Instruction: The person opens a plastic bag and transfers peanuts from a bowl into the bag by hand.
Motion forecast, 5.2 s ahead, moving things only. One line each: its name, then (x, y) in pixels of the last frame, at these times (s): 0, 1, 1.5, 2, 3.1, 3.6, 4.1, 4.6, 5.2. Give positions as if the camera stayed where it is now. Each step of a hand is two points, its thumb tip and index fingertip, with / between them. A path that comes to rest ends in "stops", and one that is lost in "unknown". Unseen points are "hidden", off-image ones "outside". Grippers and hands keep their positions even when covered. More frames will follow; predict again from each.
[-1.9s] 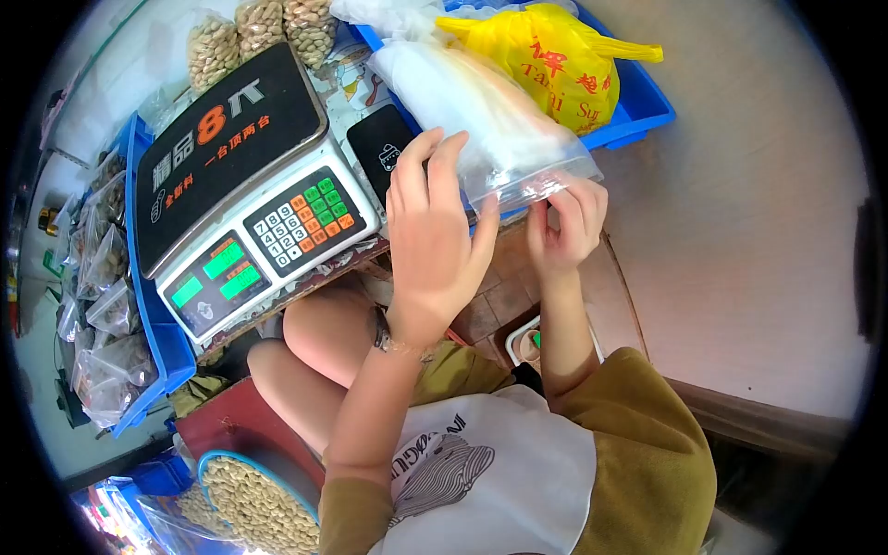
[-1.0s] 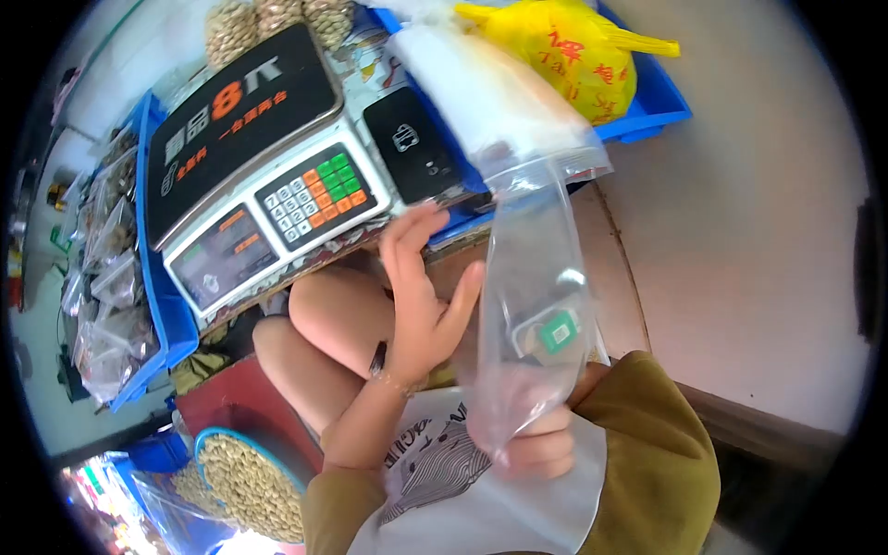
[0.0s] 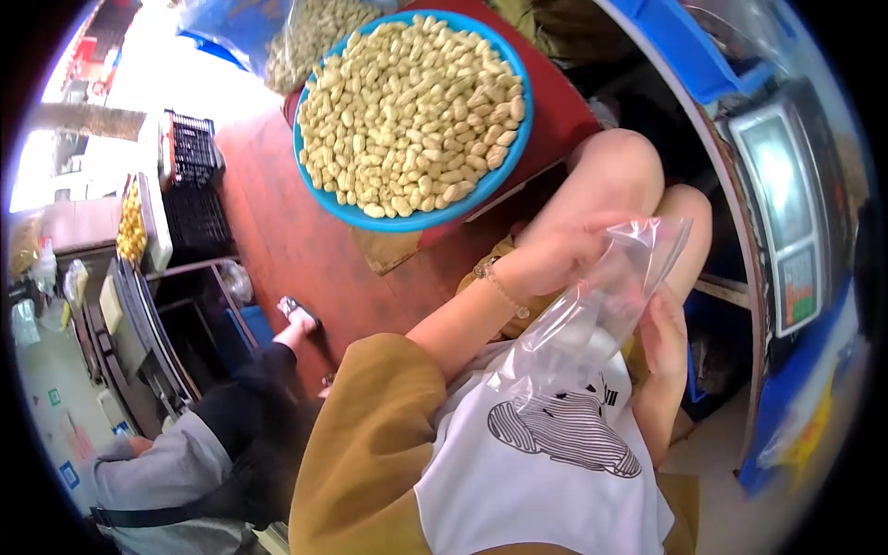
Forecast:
clear plastic zip bag: (594, 308) (607, 114) (577, 169) (565, 205) (604, 184) (605, 186) (608, 182) (620, 200) (630, 202)
left hand: (597, 262)/(647, 232) (631, 205)/(622, 169) (617, 234)/(607, 229) (639, 263)/(630, 246) (773, 361)/(776, 344) (790, 372)/(782, 354) (711, 401)/(714, 368) unknown
right hand: (654, 297)/(628, 270) (616, 230)/(638, 227) (618, 255)/(643, 249) (645, 252)/(665, 269) (662, 235)/(669, 252) (659, 236)/(665, 248) (670, 241)/(679, 258) (682, 247)/(687, 267) (685, 255)/(688, 269)

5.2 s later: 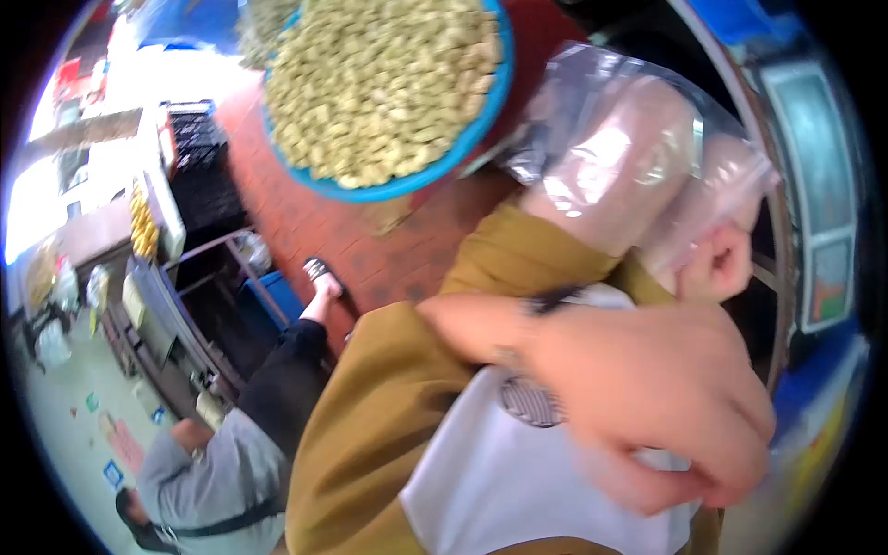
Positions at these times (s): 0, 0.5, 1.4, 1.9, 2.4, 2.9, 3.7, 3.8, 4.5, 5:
clear plastic zip bag: (641, 157) (640, 160) (585, 153) (585, 103) (596, 57) outside (636, 45) (635, 49) (639, 86) (608, 66)
left hand: (670, 514)/(677, 479) outside (649, 193)/(644, 208) (572, 160)/(555, 168) (566, 98)/(590, 59) (676, 163)/(722, 119) (642, 292)/(672, 287) (637, 275)/(664, 270) (638, 117)/(645, 115) (550, 77)/(547, 75)
right hand: (708, 227)/(710, 245) (688, 226)/(699, 250) (653, 206)/(682, 177) (631, 173)/(658, 185) (635, 174)/(645, 183) (673, 144)/(686, 74) (537, 36)/outside (512, 42)/outside (561, 81)/(570, 77) (670, 83)/(668, 44)

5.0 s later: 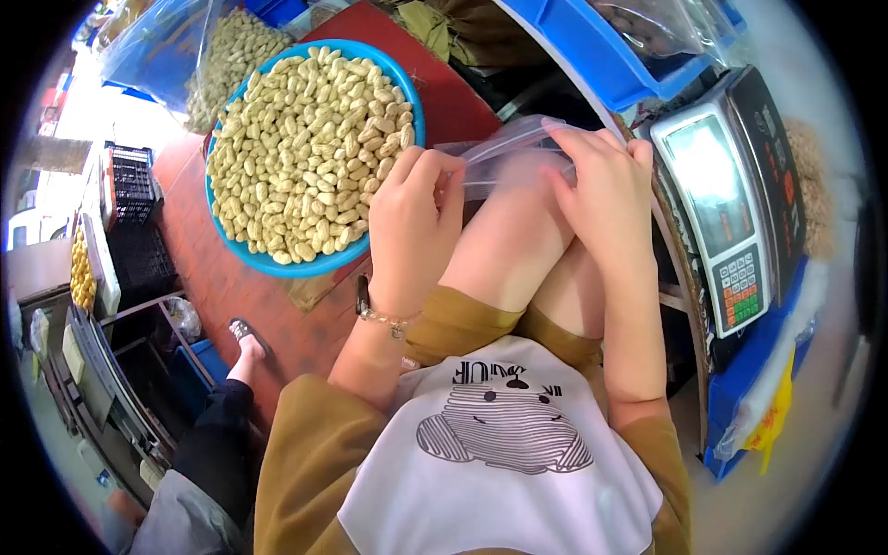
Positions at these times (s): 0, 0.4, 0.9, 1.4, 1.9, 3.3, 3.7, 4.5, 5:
clear plastic zip bag: (499, 157) (466, 142) (445, 146) (439, 176) (429, 185) (428, 183) (425, 182) (458, 140) (447, 141)
handful of peanuts: hidden hidden hidden hidden hidden (230, 162) (213, 169) (432, 193) (440, 198)
left hand: (451, 172)/(448, 171) (392, 179)/(389, 172) (401, 184)/(399, 178) (357, 198)/(318, 160) (350, 173)/(316, 130) (217, 151)/(220, 142) (185, 178)/(200, 152) (405, 147)/(423, 154) (423, 160)/(440, 163)
right hand: (554, 163)/(555, 128) (525, 109)/(545, 77) (476, 100)/(482, 72) (469, 124)/(476, 125) (463, 132)/(475, 134) (467, 132)/(473, 133) (461, 132)/(467, 131) (465, 131)/(483, 139) (466, 136)/(489, 142)

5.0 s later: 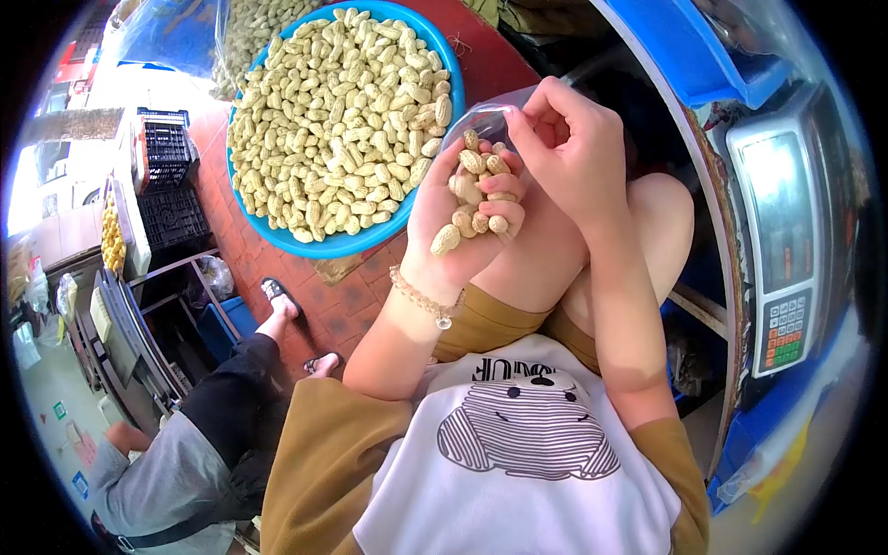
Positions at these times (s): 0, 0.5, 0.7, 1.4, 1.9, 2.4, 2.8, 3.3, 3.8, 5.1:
clear plastic zip bag: (486, 122) (486, 135) (486, 133) (504, 152) (493, 137) (493, 125) (495, 124) (491, 125) (467, 176) (459, 182)
handful of peanuts: (475, 189) (476, 176) (477, 172) (505, 144) (500, 145) hidden hidden hidden (480, 160) (472, 169)
left hand: (457, 141)/(476, 147) (448, 150)/(475, 132) (444, 151)/(476, 127) (450, 169)/(473, 129) (459, 338)/(397, 336) (379, 401)/(318, 345) (363, 406)/(314, 352) (384, 364)/(339, 329) (194, 283)/(190, 285) (397, 193)/(370, 162)
right hand: (509, 117)/(537, 126) (502, 145)/(530, 149) (505, 143)/(533, 148) (529, 110)/(555, 127) (529, 109)/(555, 125) (526, 109)/(554, 127) (525, 111)/(554, 126) (520, 113)/(549, 127) (504, 121)/(534, 136) (494, 127)/(521, 141)

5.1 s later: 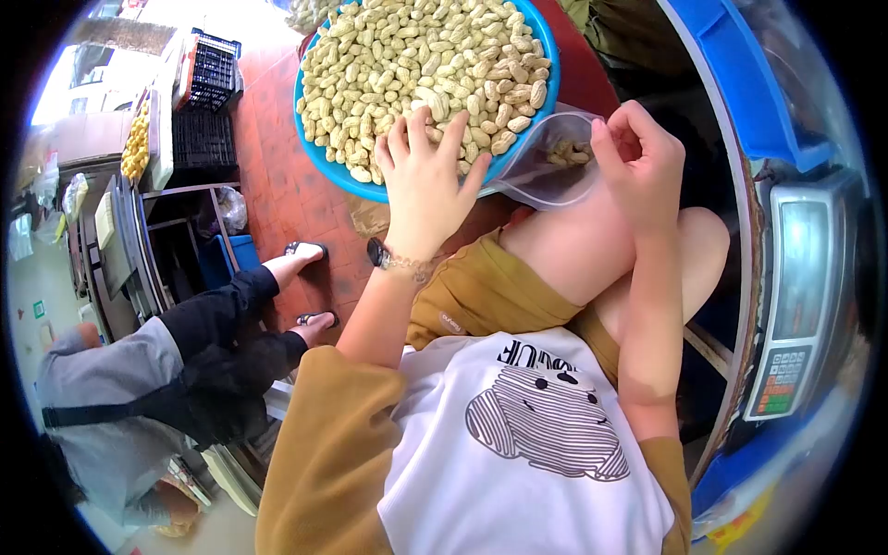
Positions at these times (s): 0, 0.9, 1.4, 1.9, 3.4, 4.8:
handful of peanuts: hidden hidden hidden hidden (425, 97) (543, 171)
left hand: (478, 156)/(462, 118) (378, 68)/(382, 53) (455, 168)/(440, 96) (441, 116)/(456, 86) (396, 66)/(409, 69) (523, 135)/(554, 136)

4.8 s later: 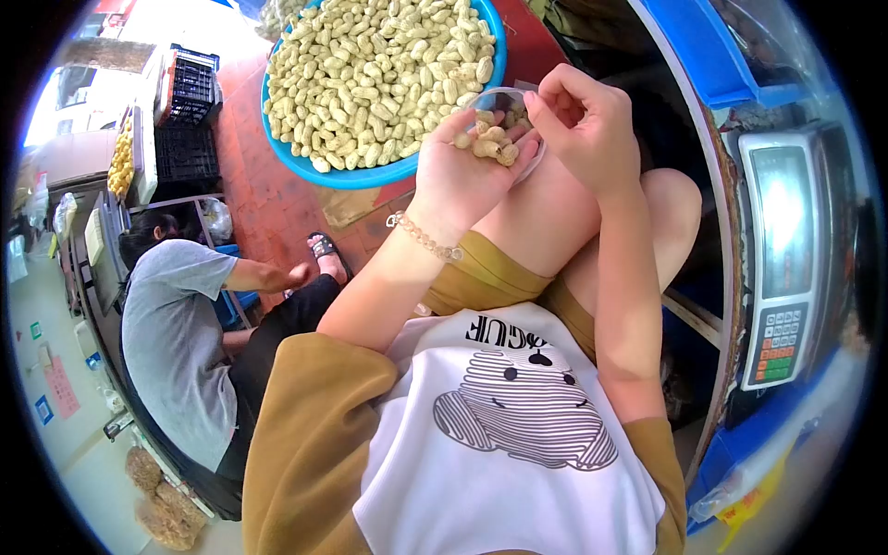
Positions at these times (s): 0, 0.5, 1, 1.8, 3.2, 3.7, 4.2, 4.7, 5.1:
clear plastic zip bag: (505, 118) (505, 118) (499, 118) (490, 119) (495, 139) (494, 144) (487, 141) (479, 139) (479, 134)
handful of peanuts: (490, 140) (492, 136) (501, 135) hidden (513, 123) (514, 129) (502, 131) (486, 129) (485, 124)
single blemished peanut: hidden hidden hidden hidden (341, 221) (308, 271) (187, 120) hidden hidden
left hand: (467, 107)/(497, 104) (465, 107)/(502, 98) (491, 118)/(509, 109) (541, 146)/(531, 124) (389, 290)/(280, 231) (311, 353)/(227, 161) (187, 118)/(181, 106) (274, 104)/(269, 101) (307, 101)/(304, 96)

